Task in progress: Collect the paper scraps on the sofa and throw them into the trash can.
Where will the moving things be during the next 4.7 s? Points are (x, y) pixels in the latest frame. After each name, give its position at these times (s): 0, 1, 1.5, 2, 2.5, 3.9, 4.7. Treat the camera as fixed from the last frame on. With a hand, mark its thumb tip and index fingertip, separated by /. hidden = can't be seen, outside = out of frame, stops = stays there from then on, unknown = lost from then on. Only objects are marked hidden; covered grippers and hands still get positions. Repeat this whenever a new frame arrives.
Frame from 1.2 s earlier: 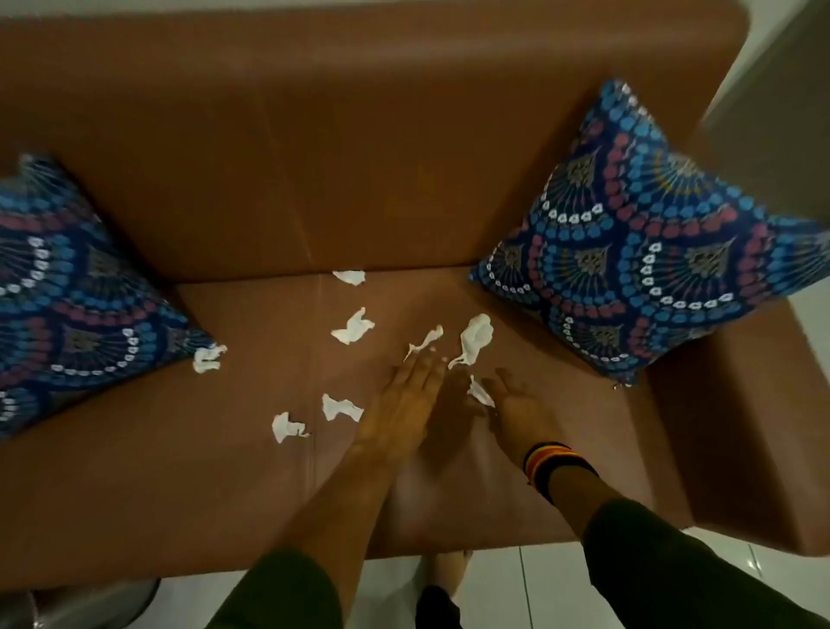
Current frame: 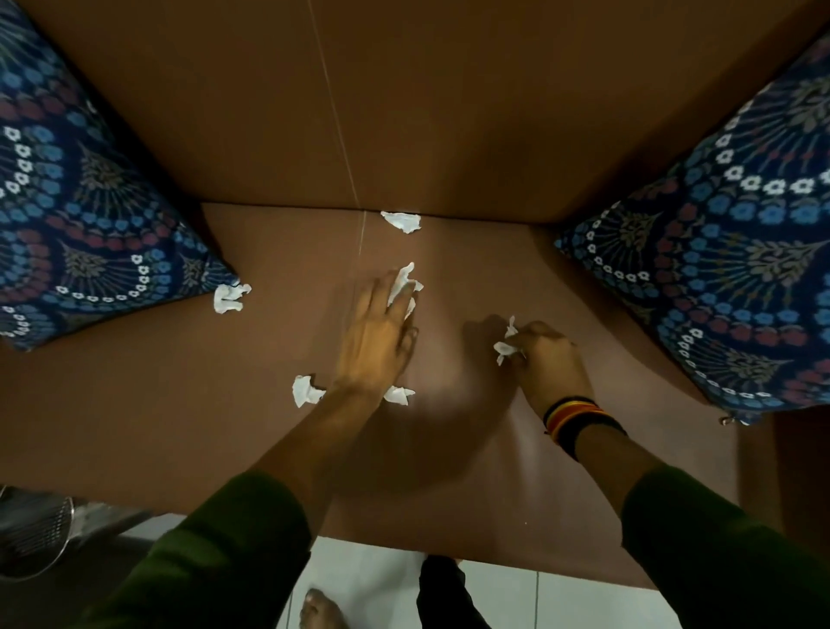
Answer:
white paper scrap: (402, 222) (402, 222) (402, 222) (402, 222) (402, 222) (390, 219) (353, 271)
white paper scrap: (231, 298) (231, 298) (231, 298) (231, 298) (231, 298) (244, 292) (265, 325)
white paper scrap: (306, 390) (306, 390) (306, 390) (306, 390) (306, 390) (248, 306) (265, 340)
white paper scrap: (398, 396) (398, 396) (398, 396) (398, 396) (398, 396) (386, 272) (374, 322)
white paper scrap: (403, 281) (92, 442) outside outside hidden hidden hidden
white paper scrap: (410, 306) (171, 468) outside hidden hidden hidden hidden
white paper scrap: (504, 349) (264, 400) outside outside hidden hidden hidden
white paper scrap: (511, 327) (300, 416) outside hidden hidden hidden hidden
left hand: (409, 326)/(409, 281) (143, 443)/(173, 426) outside outside/(2, 555) (28, 489)/(18, 443) (226, 308)/(228, 303) (254, 336)/(261, 337)
right hand: (504, 345)/(506, 351) (292, 396)/(283, 398) outside (20, 530)/(7, 513) (136, 487)/(90, 425) (389, 262)/(389, 227) (362, 300)/(357, 294)

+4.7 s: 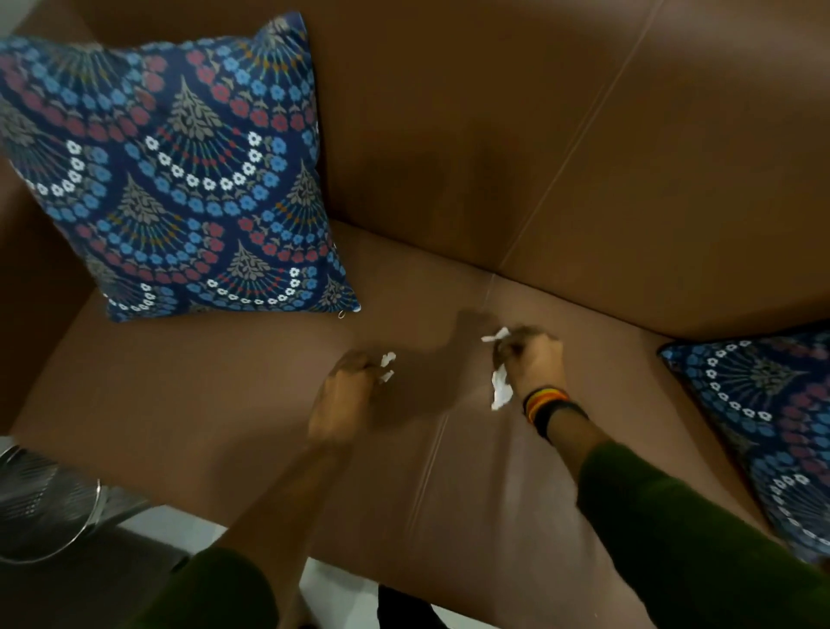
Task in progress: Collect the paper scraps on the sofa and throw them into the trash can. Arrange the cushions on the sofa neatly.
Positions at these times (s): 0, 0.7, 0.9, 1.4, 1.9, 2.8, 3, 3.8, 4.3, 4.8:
blue patterned cushion: (188, 179) (188, 179) (188, 179) (188, 179) (188, 179) (276, 203) (365, 216) (339, 229) stops
blue patterned cushion: (772, 421) (772, 421) (772, 421) (772, 421) (772, 421) (772, 421) (772, 421) (772, 421) outside (756, 351)
white paper scrap: (497, 336) (192, 430) outside hidden hidden hidden hidden hidden hidden hidden
white paper scrap: (388, 361) (111, 463) outside (5, 510) hidden hidden hidden hidden hidden hidden
white paper scrap: (386, 376) (122, 480) outside hidden hidden hidden hidden hidden hidden hidden
white paper scrap: (501, 388) (158, 489) outside outside hidden hidden hidden hidden hidden hidden
left hand: (385, 373)/(387, 374) (92, 495)/(112, 476) outside outside/(3, 508) outside (149, 192)/(131, 156) (242, 186)/(238, 157) (781, 401)/(771, 322) outside (762, 350)/(665, 296)
right hand: (497, 364)/(494, 358) (231, 451)/(218, 447) (49, 489)/(34, 488) (32, 500)/(21, 487) (31, 400)/(66, 327) (269, 207)/(346, 201) (365, 224)/(428, 223) outside outside outside

